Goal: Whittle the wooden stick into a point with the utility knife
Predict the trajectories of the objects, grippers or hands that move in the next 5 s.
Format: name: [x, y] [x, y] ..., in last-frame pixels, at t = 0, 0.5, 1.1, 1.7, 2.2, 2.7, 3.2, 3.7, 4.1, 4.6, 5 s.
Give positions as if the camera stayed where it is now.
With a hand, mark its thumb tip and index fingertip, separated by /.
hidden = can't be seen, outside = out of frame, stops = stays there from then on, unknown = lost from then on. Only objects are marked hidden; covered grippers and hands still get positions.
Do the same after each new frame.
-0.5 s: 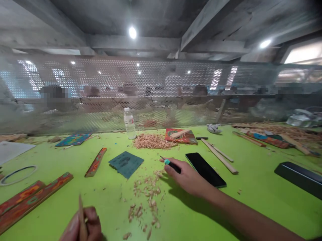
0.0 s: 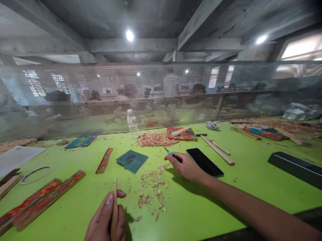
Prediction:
pointed wooden stick: hidden [123, 188] [151, 166] [149, 171] [152, 171] [152, 168] [150, 175] [154, 175] [151, 177] [152, 171] [152, 178]
black and teal utility knife: [173, 155] [171, 160] [165, 158] [170, 164] [168, 179] [168, 177] [167, 173] [172, 160] [170, 169] [168, 178] [170, 168]
right hand: [166, 155]/[166, 162] [164, 161]/[167, 166] [164, 163]/[161, 156] [168, 170]/[164, 165] [168, 186]/[162, 178] [167, 185]/[162, 174] [167, 179]/[162, 168] [172, 165]/[167, 157] [170, 175]/[164, 167] [170, 181]/[163, 172] [171, 173]/[164, 162]

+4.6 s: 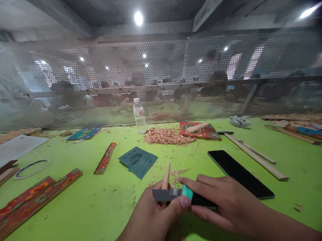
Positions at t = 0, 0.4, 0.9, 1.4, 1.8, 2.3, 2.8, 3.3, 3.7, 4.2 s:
pointed wooden stick: [165, 185] [164, 193] [166, 189] [164, 201] [166, 197] [161, 188] [168, 196] [166, 192] [165, 198] [165, 200]
black and teal utility knife: [188, 195] [191, 181] [188, 199] [187, 193] [192, 175] [191, 176] [192, 176] [196, 171] [189, 188] [189, 191]
left hand: [196, 196]/[183, 208] [187, 190]/[181, 205] [198, 203]/[189, 203] [193, 196]/[186, 197] [193, 198]/[176, 208] [183, 192]/[176, 192] [190, 193]/[187, 199] [184, 190]/[184, 201] [188, 191]/[183, 203] [189, 189]/[181, 225]
right hand: [191, 203]/[179, 184] [194, 192]/[181, 170] [191, 205]/[177, 186] [194, 204]/[180, 182] [194, 185]/[184, 168] [192, 184]/[184, 171] [192, 186]/[182, 171] [197, 179]/[187, 169] [191, 196]/[181, 184] [195, 200]/[181, 179]

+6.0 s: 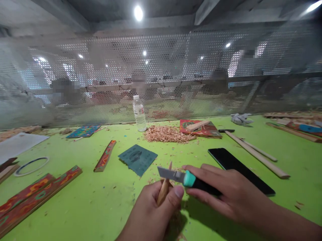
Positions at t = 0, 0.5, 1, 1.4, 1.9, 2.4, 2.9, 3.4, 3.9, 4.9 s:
pointed wooden stick: [164, 191] [162, 192] [163, 194] [163, 191] [166, 177] [167, 181] [166, 190] [171, 182] [168, 177] [162, 191]
black and teal utility knife: [190, 179] [188, 184] [187, 185] [188, 180] [195, 162] [194, 168] [190, 181] [192, 178] [199, 157] [189, 182]
left hand: [186, 185]/[180, 203] [183, 182]/[175, 203] [184, 184]/[182, 195] [182, 181]/[182, 193] [174, 176]/[178, 195] [177, 181]/[177, 188] [185, 183]/[185, 185] [177, 180]/[178, 198] [175, 176]/[175, 196] [183, 181]/[181, 189]
right hand: [194, 190]/[183, 173] [193, 191]/[181, 171] [190, 193]/[180, 177] [189, 190]/[179, 173] [196, 169]/[189, 157] [194, 175]/[186, 163] [192, 189]/[182, 174] [196, 186]/[184, 168] [199, 169]/[192, 154] [194, 192]/[181, 172]

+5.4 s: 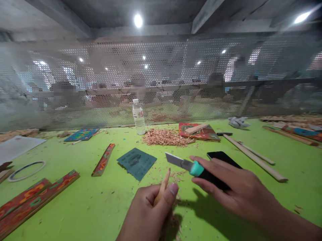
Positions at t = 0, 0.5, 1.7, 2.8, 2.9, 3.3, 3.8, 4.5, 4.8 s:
black and teal utility knife: [197, 169] [196, 169] [197, 171] [192, 185] [191, 188] [191, 190] [195, 178] [190, 189] [197, 176]
left hand: [180, 180]/[170, 210] [180, 184]/[172, 206] [180, 182]/[167, 209] [182, 187]/[176, 206] [182, 188]/[180, 200] [184, 188]/[181, 200] [182, 185]/[174, 207] [184, 183]/[176, 208] [183, 186]/[172, 203]
right hand: [198, 181]/[189, 162] [197, 177]/[190, 163] [198, 180]/[190, 161] [198, 194]/[186, 174] [197, 197]/[184, 179] [196, 202]/[182, 178] [197, 189]/[186, 167] [192, 200]/[181, 176] [198, 187]/[189, 167]

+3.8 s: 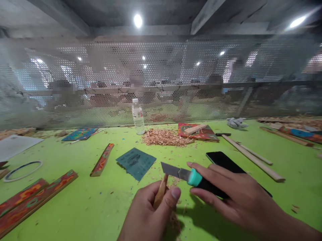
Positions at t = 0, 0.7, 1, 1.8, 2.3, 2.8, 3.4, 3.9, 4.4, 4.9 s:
pointed wooden stick: [160, 192] [161, 195] [162, 192] [164, 190] [167, 203] [164, 196] [162, 193] [162, 194] [168, 186] [164, 197]
black and teal utility knife: [195, 178] [190, 188] [197, 176] [190, 180] [189, 195] [185, 191] [187, 185] [190, 181] [190, 195] [190, 188]
left hand: [182, 185]/[174, 207] [184, 183]/[176, 208] [183, 186]/[172, 203] [182, 186]/[182, 189] [197, 212]/[190, 188] [179, 190]/[179, 197] [184, 183]/[180, 202] [185, 189]/[178, 206] [189, 195]/[178, 231] [180, 184]/[176, 235]
right hand: [197, 189]/[186, 167] [192, 200]/[181, 176] [198, 187]/[188, 167] [191, 192]/[178, 177] [190, 209]/[178, 194] [187, 203]/[176, 180] [188, 198]/[181, 177] [194, 192]/[183, 173] [196, 205]/[182, 181] [195, 195]/[184, 172]

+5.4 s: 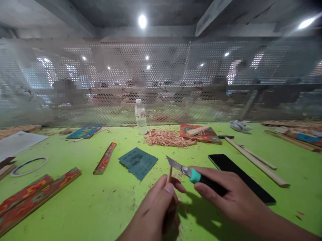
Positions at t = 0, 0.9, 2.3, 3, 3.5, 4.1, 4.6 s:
pointed wooden stick: [169, 182] [172, 189] [170, 190] [167, 183] stops
left hand: [177, 181]/[183, 194] [187, 192]/[183, 196] [189, 195]/[181, 196] [180, 185]/[176, 207] [181, 186]/[177, 206] [173, 184]/[176, 200] [172, 184]/[174, 201]
right hand: [193, 185]/[184, 173] [194, 179]/[194, 195] [190, 176]/[193, 192] [191, 179]/[189, 191] [190, 181]/[189, 192] [192, 179]/[193, 196] [191, 179]/[187, 190]

